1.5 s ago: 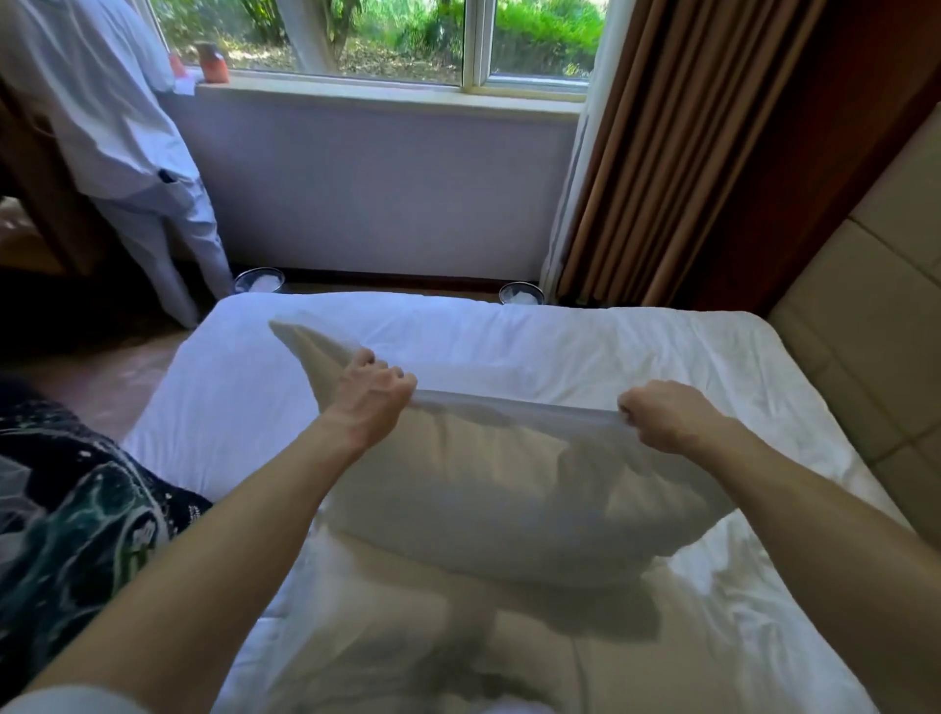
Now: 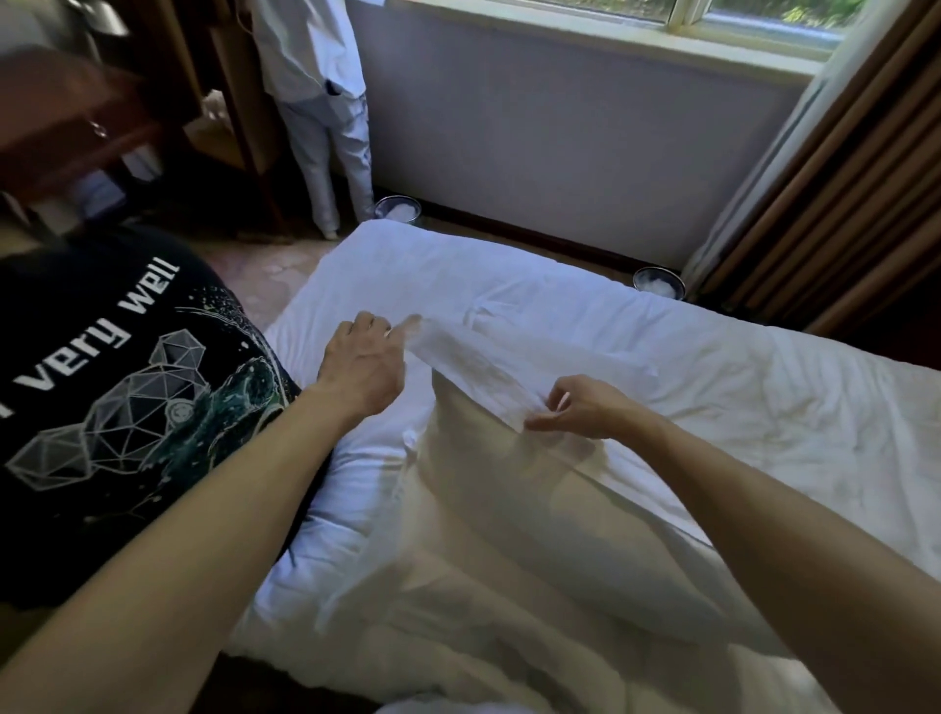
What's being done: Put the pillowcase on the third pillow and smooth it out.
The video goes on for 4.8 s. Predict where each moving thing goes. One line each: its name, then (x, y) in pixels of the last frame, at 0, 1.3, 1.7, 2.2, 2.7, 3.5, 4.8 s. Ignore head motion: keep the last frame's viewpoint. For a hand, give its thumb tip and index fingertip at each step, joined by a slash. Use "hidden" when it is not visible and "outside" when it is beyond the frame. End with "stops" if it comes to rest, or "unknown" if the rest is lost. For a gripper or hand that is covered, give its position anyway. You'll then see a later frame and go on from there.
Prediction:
white pillow: (603, 515) (620, 502) (655, 521) (682, 536) (631, 515) (669, 527) outside
left hand: (394, 357)/(408, 319) (731, 525)/(714, 503) (727, 529)/(712, 496) (726, 543)/(706, 506) (609, 455)/(610, 450) (602, 404)/(620, 396) (903, 674)/(934, 676)
right hand: (524, 422)/(553, 412) (805, 573)/(796, 552) (938, 631)/(929, 612) (881, 604)/(849, 551) (751, 566)/(756, 558) (860, 596)/(878, 587) outside

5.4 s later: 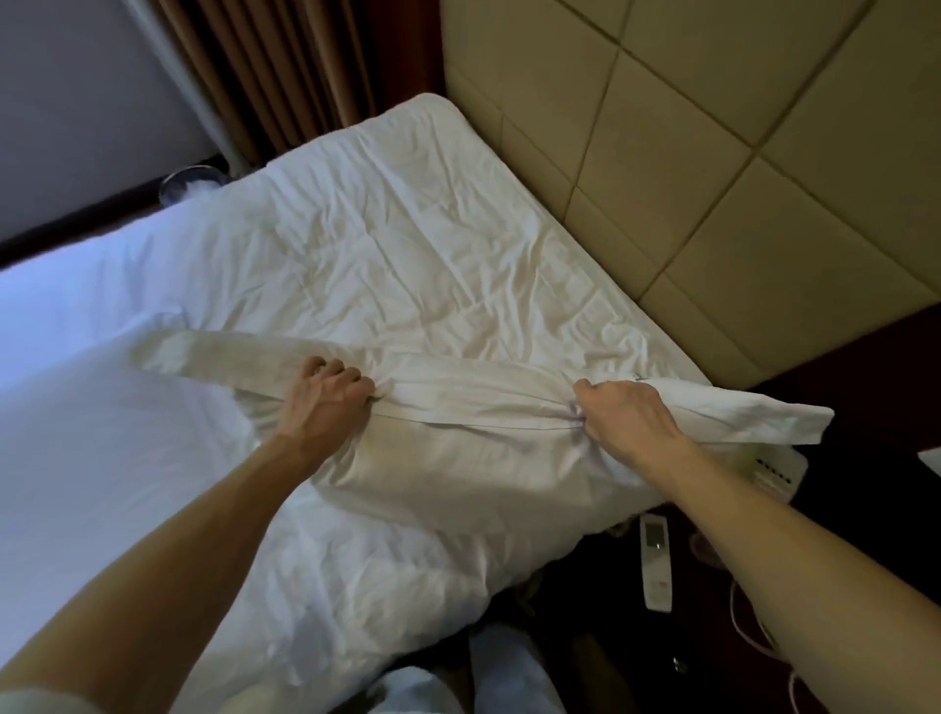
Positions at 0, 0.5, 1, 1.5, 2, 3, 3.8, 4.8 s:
white pillow: (478, 449) (511, 421) (615, 274) (684, 239) (676, 281) (704, 305) (715, 283) (742, 299)
left hand: (363, 402)/(356, 407) (378, 342)/(384, 338) (429, 112)/(448, 109) (631, 81)/(635, 86) (653, 197)/(653, 203) (668, 214)/(673, 206) (683, 164)/(683, 167) (713, 195)/(712, 194)
right hand: (593, 407)/(591, 402) (605, 382)/(616, 367) (760, 263)/(779, 245) (862, 255)/(887, 239) (856, 349)/(854, 345) (845, 371)/(841, 376) (900, 354)/(905, 361) (930, 357)/(919, 355)

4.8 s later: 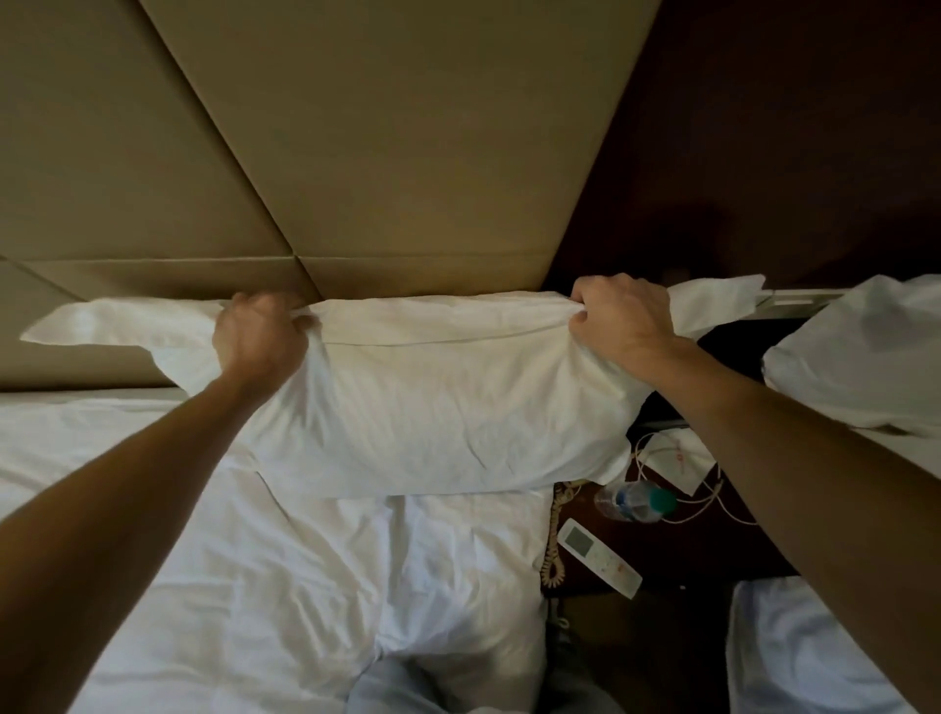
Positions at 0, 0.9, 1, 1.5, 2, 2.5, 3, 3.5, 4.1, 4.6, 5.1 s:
white pillow: (434, 397) (456, 399) (461, 391) (450, 398) (453, 433) (471, 468) (471, 468) hidden hidden hidden hidden
left hand: (303, 318)/(302, 313) (428, 319)/(421, 315) (422, 294)/(416, 291) (438, 325)/(433, 306) (374, 426)/(376, 379) outside outside outside outside outside outside
right hand: (589, 309)/(580, 308) (553, 313)/(557, 314) (556, 298)/(559, 296) (551, 326)/(537, 308) (470, 352)/(473, 332) (329, 576)/(301, 539) outside outside outside outside outside

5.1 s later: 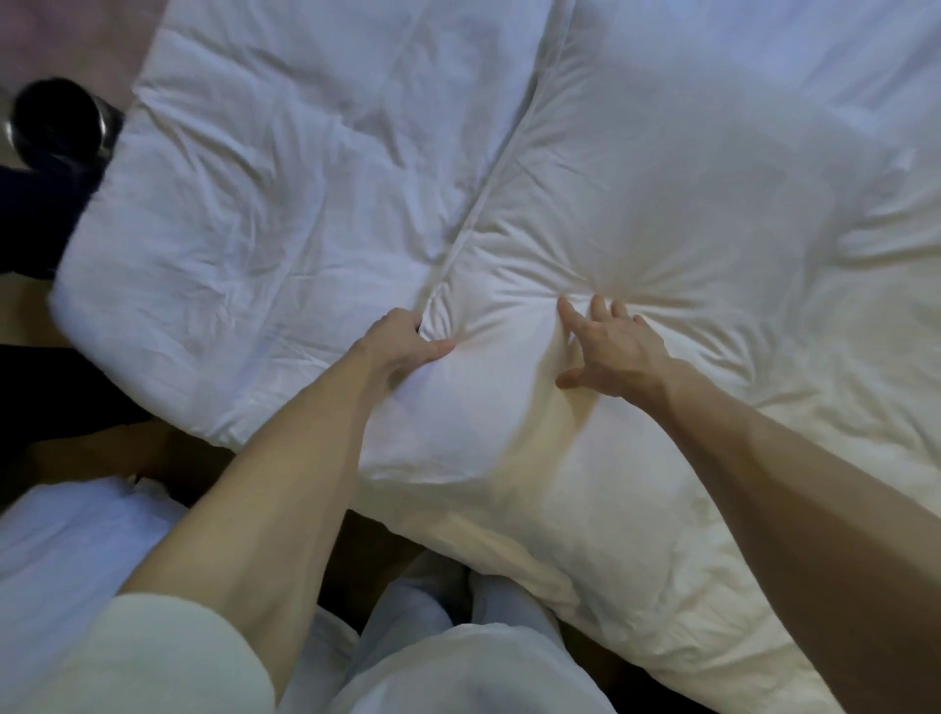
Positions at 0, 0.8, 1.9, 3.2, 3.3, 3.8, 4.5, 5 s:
white pillow: (625, 287) (638, 333) (829, 496) (676, 503) (669, 506) (649, 536) (714, 549) (715, 492)
left hand: (455, 345)/(426, 348) (605, 327)/(585, 292) (772, 407)/(787, 296) (290, 194)/(281, 159) (287, 132)/(251, 105) (261, 150)/(226, 181) (432, 267)/(460, 208) (738, 430)/(720, 307)
right hand: (557, 383)/(565, 299) (581, 332)/(592, 140) outside (686, 444)/(673, 391) (686, 456)/(675, 402) (426, 375)/(496, 368) (498, 345)/(537, 310) outside

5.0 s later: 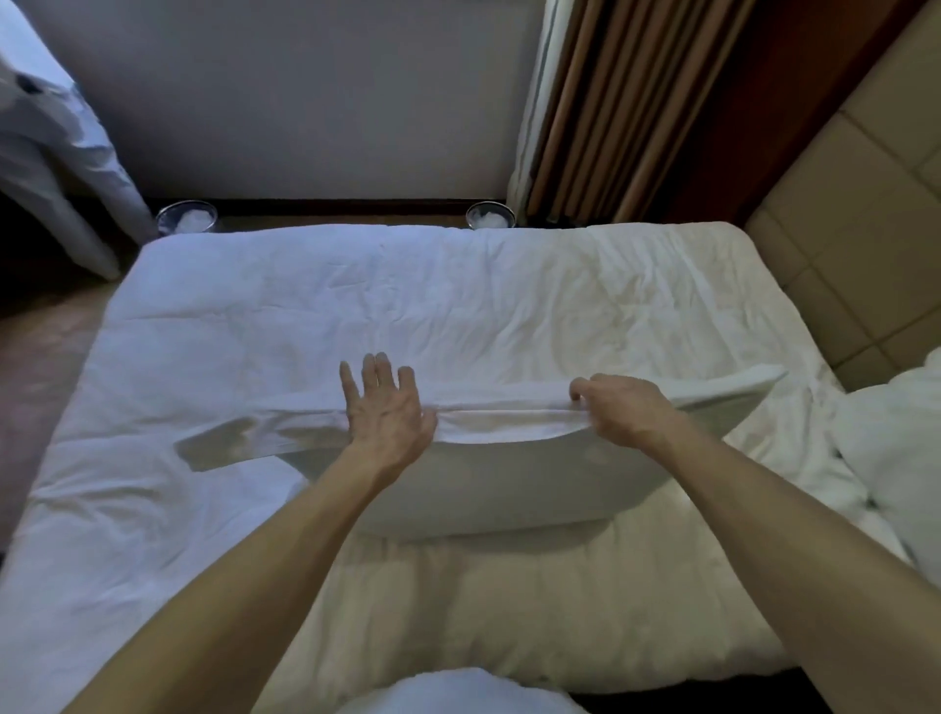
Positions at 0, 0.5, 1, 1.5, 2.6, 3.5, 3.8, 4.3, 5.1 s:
white pillow: (500, 464) (548, 465) (558, 466) (539, 457) (498, 457) (612, 503) (691, 474) (799, 373) (710, 331)
left hand: (432, 408)/(400, 376) (637, 414)/(600, 397) (643, 408)/(604, 386) (682, 410)/(660, 366) (399, 428)/(413, 410) (479, 480)/(490, 471) (555, 410)/(563, 403) (696, 287)/(695, 272) (641, 268)/(639, 261)
right hand: (598, 405)/(577, 397) (677, 410)/(661, 405) (769, 383)/(751, 368) (827, 419)/(817, 405) (575, 421)/(570, 407) (689, 431)/(678, 426) (775, 384)/(768, 379) (935, 316)/(930, 299) (798, 307)/(797, 297)

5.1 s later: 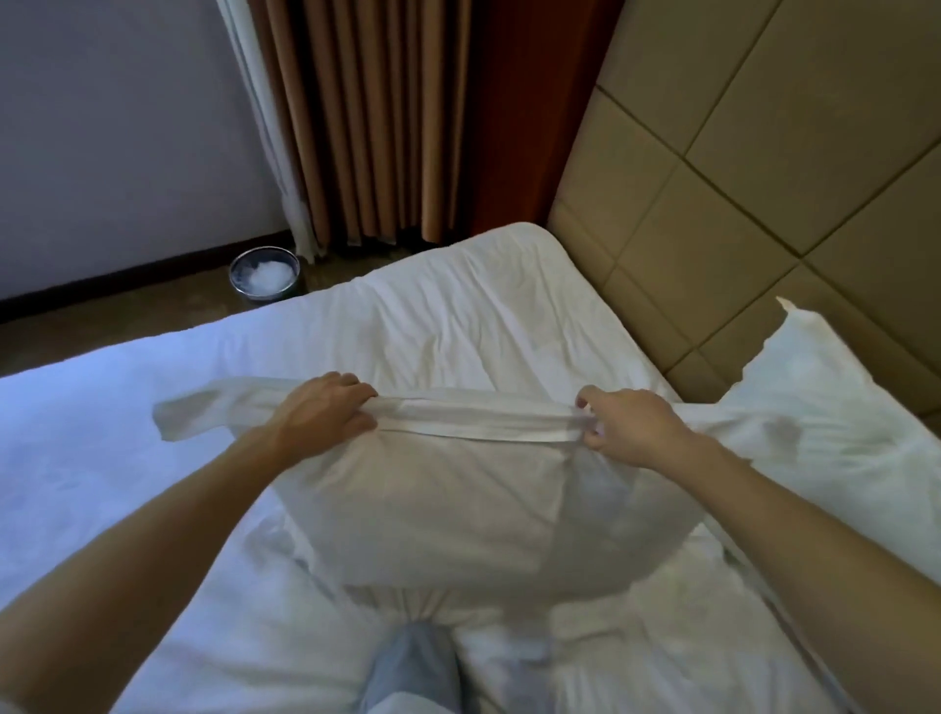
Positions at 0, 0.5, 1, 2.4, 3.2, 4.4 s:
white pillow: (485, 498) (471, 476) (522, 484) (656, 242) (640, 217) (633, 224)
left hand: (373, 420)/(374, 400) (378, 401)/(370, 404) (394, 408)/(393, 418) (626, 142)/(621, 142) (604, 140)/(600, 143) (605, 157)/(609, 160)
right hand: (585, 430)/(583, 406) (596, 404)/(593, 415) (601, 433)/(604, 430) (752, 247)/(752, 251) (716, 231)/(726, 235) (742, 239)/(735, 237)

